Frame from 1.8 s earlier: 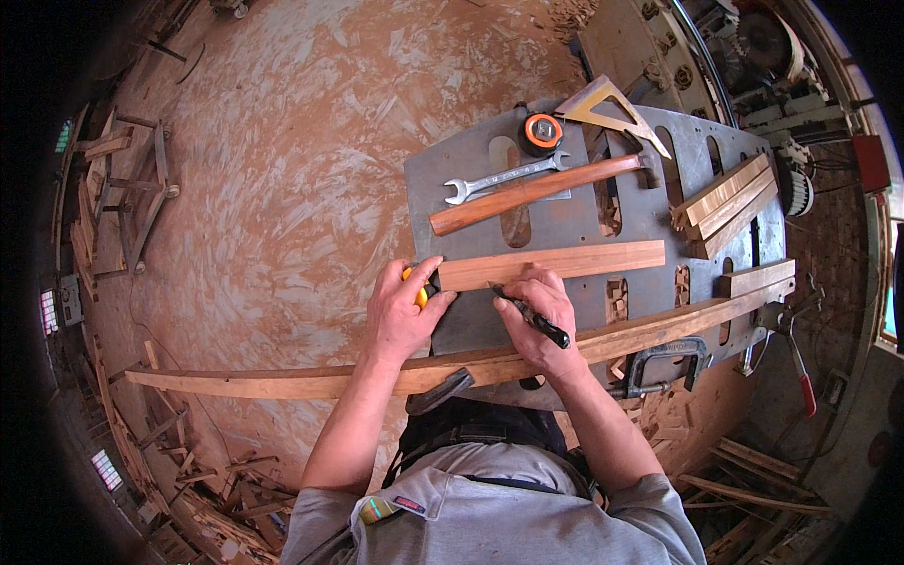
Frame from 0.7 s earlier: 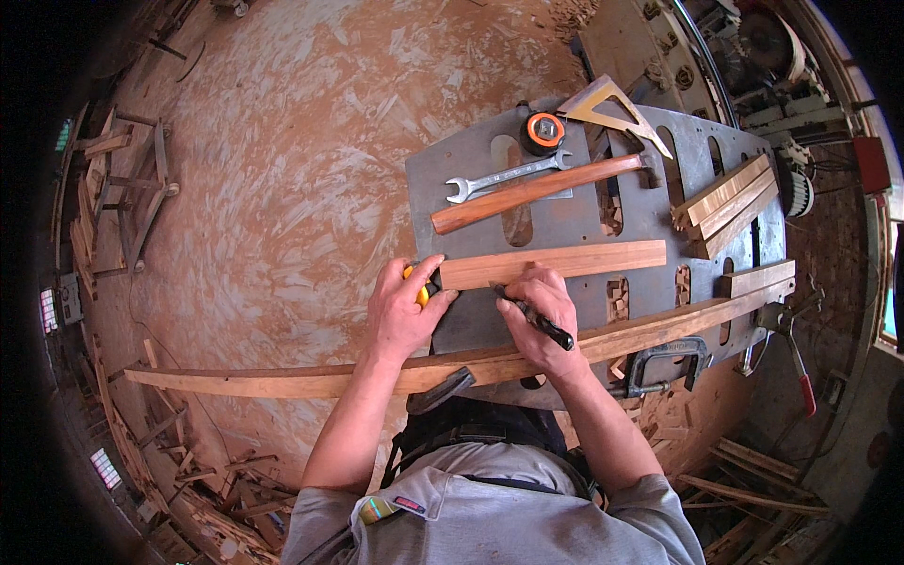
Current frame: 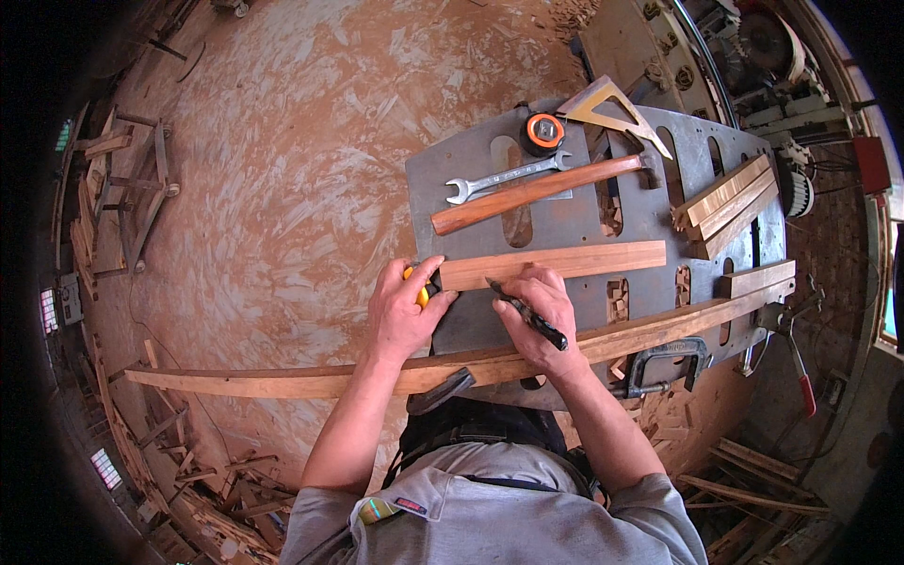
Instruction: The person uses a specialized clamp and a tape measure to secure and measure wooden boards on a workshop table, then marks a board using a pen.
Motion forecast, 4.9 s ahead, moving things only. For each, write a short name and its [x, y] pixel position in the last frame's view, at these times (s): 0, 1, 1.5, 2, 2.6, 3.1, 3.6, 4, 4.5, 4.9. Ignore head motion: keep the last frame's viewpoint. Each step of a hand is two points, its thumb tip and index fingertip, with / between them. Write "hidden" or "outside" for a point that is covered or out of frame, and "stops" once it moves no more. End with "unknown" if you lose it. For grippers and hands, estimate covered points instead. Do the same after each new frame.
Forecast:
black pen: [528, 314] [531, 319] [528, 318] [583, 327] [574, 327] [567, 321] stops
right hand: [497, 309]/[507, 292] [499, 310]/[507, 297] [493, 312]/[502, 299] [552, 312]/[557, 301] [554, 319]/[562, 304] [552, 319]/[560, 295] stops

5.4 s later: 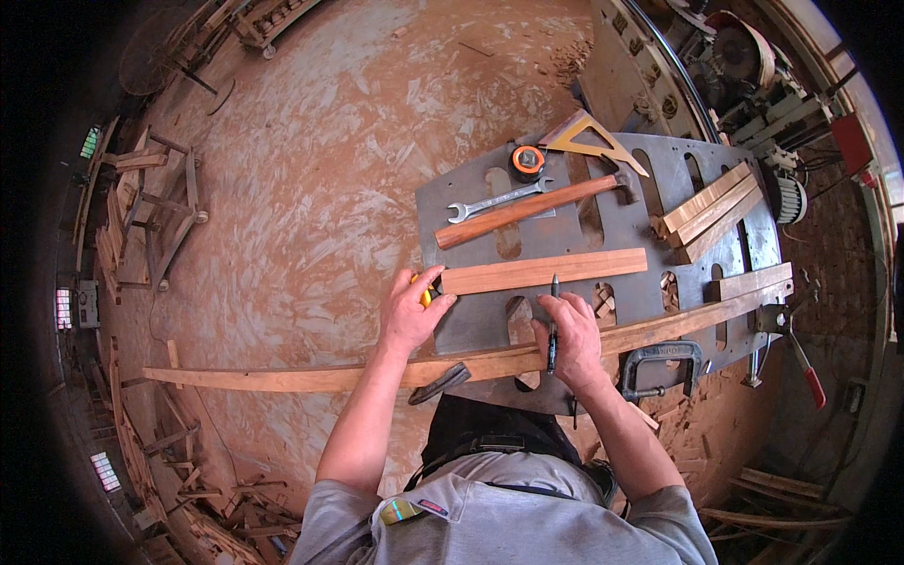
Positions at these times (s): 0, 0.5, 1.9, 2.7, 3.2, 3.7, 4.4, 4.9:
black pen: [552, 326] [553, 326] [554, 376] [549, 381] [543, 377] [536, 379] [564, 354] [527, 347]
yellow and black tape measure: [425, 291] [425, 291] [480, 388] [498, 393] [492, 388] [497, 397] [450, 380] [430, 343]
left hand: [449, 302]/[439, 270] [451, 301]/[440, 269] [501, 411]/[486, 344] [520, 413]/[511, 346] [514, 410]/[506, 353] [514, 424]/[506, 358] [454, 337]/[468, 343] [444, 299]/[432, 270]
right hand: [537, 325]/[544, 300] [541, 327]/[544, 300] [526, 375]/[530, 349] [524, 383]/[528, 357] [514, 381]/[523, 351] [512, 384]/[516, 356] [537, 349]/[543, 336] [503, 342]/[513, 328]

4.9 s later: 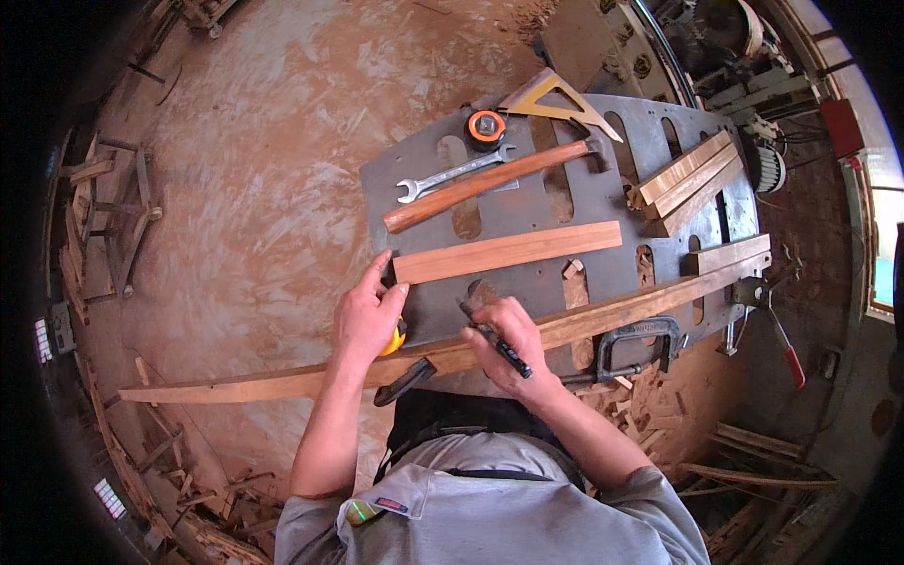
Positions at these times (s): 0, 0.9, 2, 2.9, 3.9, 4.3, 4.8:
black pen: [496, 339] [466, 310] [456, 305] stops
right hand: [470, 335]/[479, 320] [443, 306]/[447, 287] [432, 299]/[435, 283] [434, 295]/[438, 281] [429, 304]/[434, 288] stops

